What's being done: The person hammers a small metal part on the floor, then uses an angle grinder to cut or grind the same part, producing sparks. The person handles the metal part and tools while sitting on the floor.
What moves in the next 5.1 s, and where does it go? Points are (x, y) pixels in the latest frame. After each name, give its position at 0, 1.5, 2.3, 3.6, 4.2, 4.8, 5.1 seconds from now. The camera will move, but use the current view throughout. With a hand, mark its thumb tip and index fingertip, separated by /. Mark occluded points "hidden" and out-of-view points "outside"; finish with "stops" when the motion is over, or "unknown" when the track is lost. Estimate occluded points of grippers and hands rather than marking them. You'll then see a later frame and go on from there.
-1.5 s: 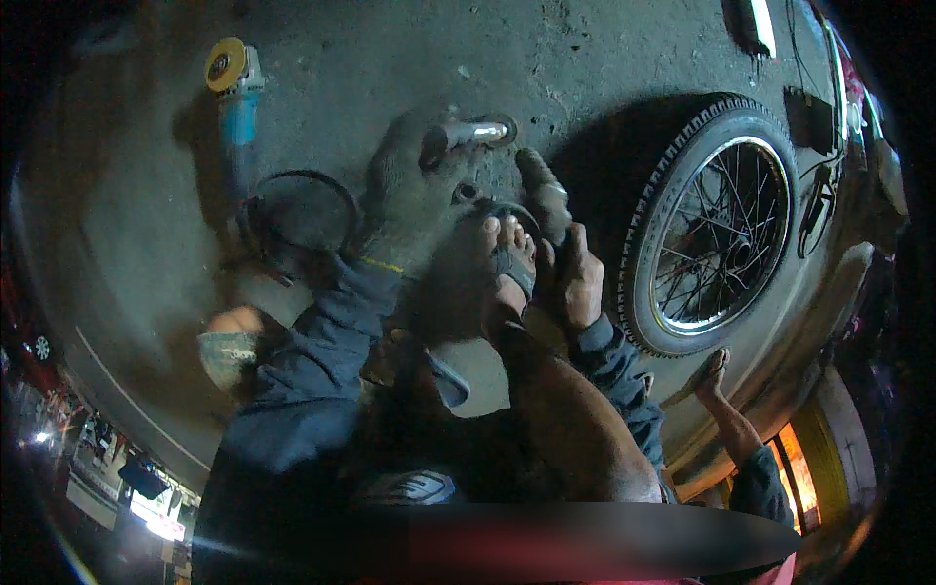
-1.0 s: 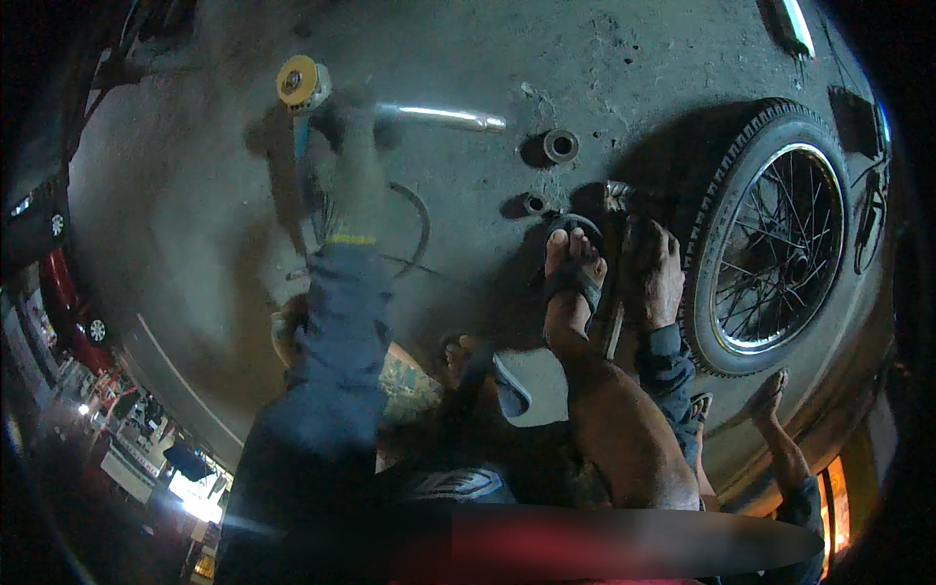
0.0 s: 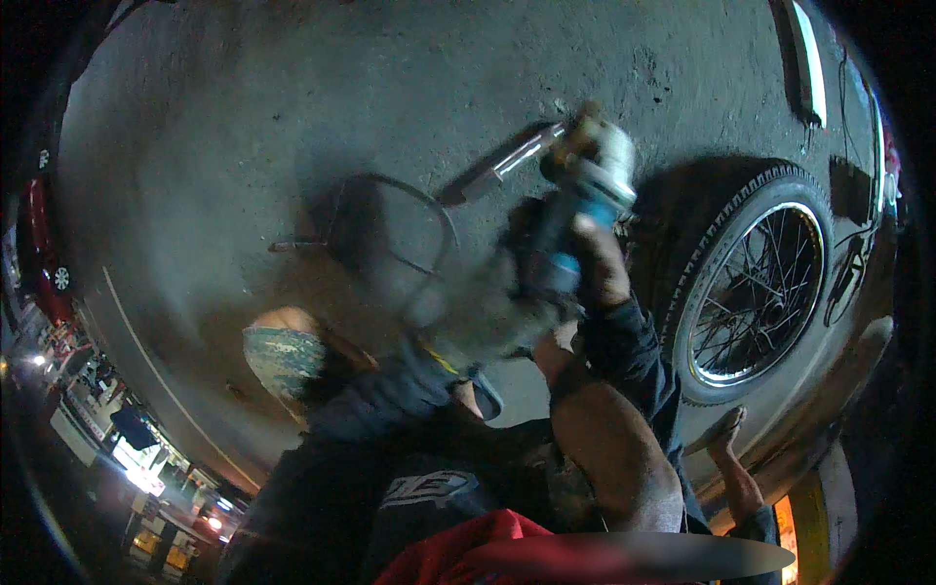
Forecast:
blue angle grinder: (582, 205) (713, 188) (723, 193) (573, 123) (564, 123) stops
shiny metal shaft: (512, 161) (439, 141) (572, 159) (525, 101) (539, 100) stops
left hand: (560, 300)/(541, 224) (405, 136)/(399, 120) (555, 113)/(583, 106) (477, 109)/(473, 100) (483, 104)/(482, 102) (502, 119)/(493, 101) (505, 127)/(500, 112)
right hand: (583, 217)/(552, 199) (695, 200)/(676, 197) (707, 208)/(694, 204) (576, 162)/(614, 133) (571, 165)/(608, 135) stops

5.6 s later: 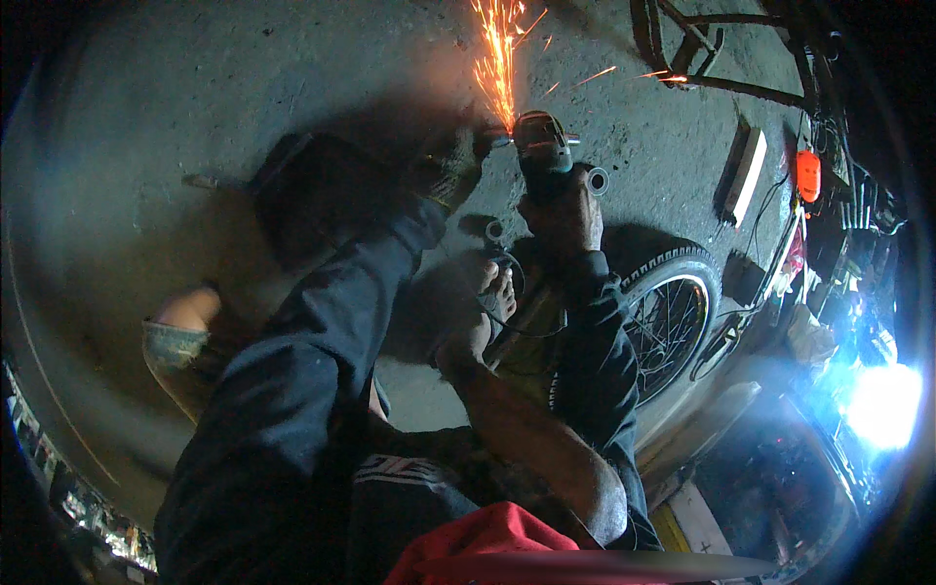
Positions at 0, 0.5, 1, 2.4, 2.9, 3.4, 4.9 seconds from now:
blue angle grinder: (546, 161) (554, 163) (544, 166) (554, 173) (550, 174) (555, 176) (547, 181)
left hand: (472, 138)/(468, 123) (486, 144)/(482, 115) (484, 144)/(484, 116) (485, 155)/(486, 122) (484, 157)/(485, 136) (479, 163)/(485, 136) (481, 166)/(483, 147)

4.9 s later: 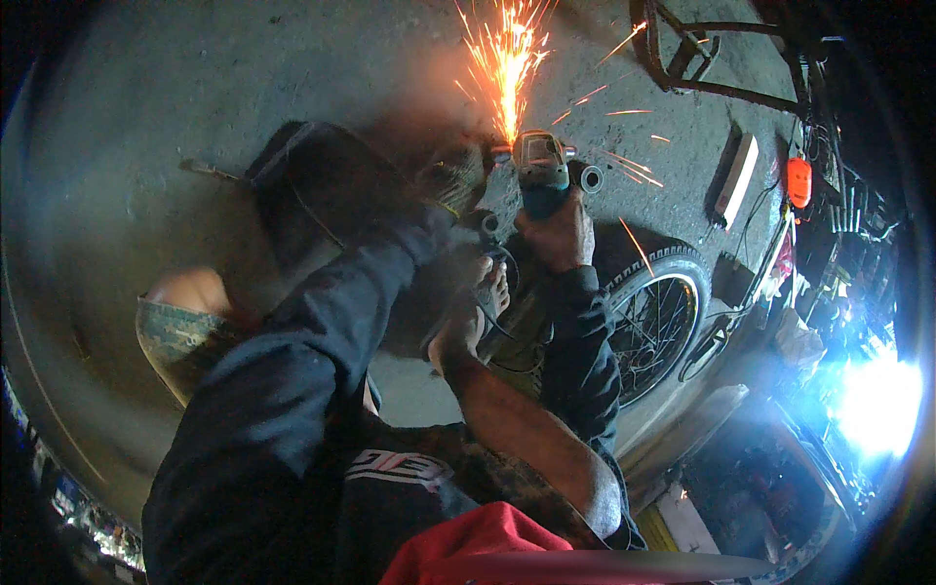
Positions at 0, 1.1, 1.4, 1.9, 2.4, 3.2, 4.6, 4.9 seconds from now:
right hand: (525, 212)/(566, 194) (525, 214)/(566, 196) (524, 218)/(564, 203) (530, 218)/(567, 205) (525, 224)/(562, 210) (527, 221)/(564, 209) stops

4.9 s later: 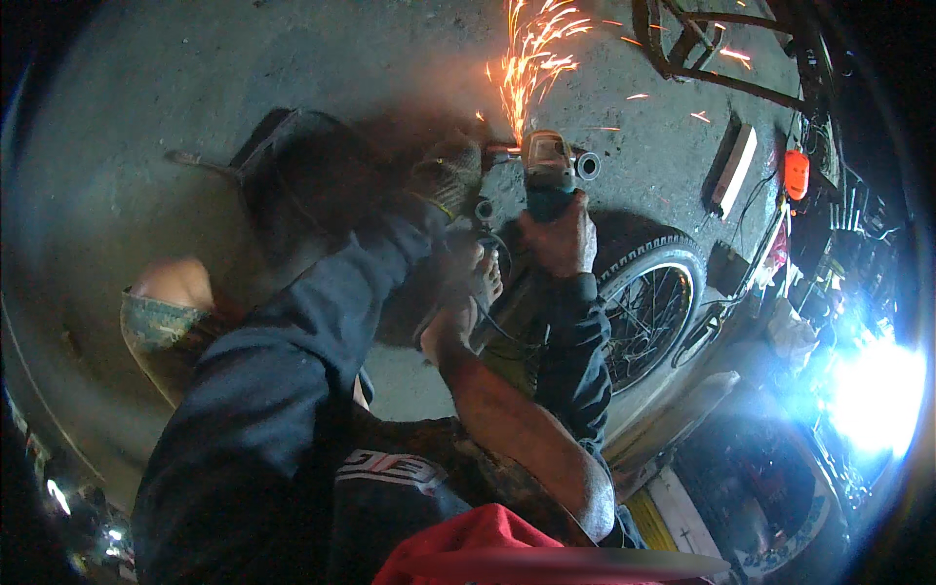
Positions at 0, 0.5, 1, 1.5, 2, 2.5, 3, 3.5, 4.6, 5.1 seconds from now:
blue angle grinder: (548, 178) (545, 180) (550, 181) (541, 186) (542, 184) (533, 186) (540, 186) (535, 189) (537, 194) (545, 195)
left hand: (481, 150)/(473, 138) (480, 145)/(470, 134) (478, 152)/(471, 137) (477, 151)/(471, 136) (467, 147)/(465, 135) (470, 151)/(462, 139) (475, 146)/(474, 129) (480, 136)/(480, 135) (462, 160)/(467, 138) (479, 163)/(475, 149)
right hand: (525, 210)/(566, 201) (524, 215)/(563, 204) (527, 218)/(566, 207) (519, 222)/(558, 209) (519, 220)/(557, 209) (513, 220)/(548, 212) (516, 222)/(555, 211) (511, 226)/(549, 215) (510, 225)/(552, 218) (515, 225)/(556, 222)

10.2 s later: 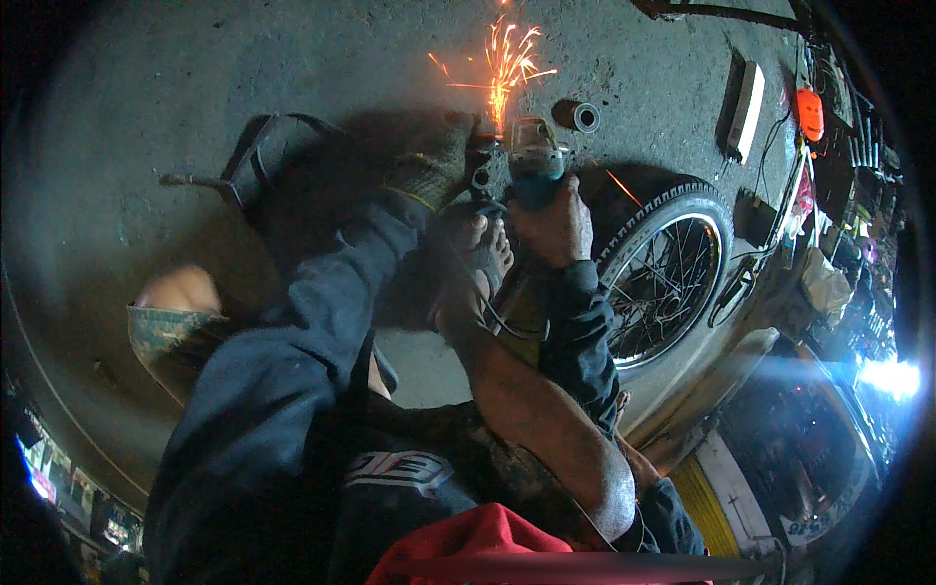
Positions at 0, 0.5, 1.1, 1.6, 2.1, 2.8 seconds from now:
left hand: (471, 138)/(463, 117) (470, 144)/(464, 123) (466, 152)/(463, 126) (465, 151)/(461, 129) (464, 153)/(460, 128) (465, 161)/(464, 132)

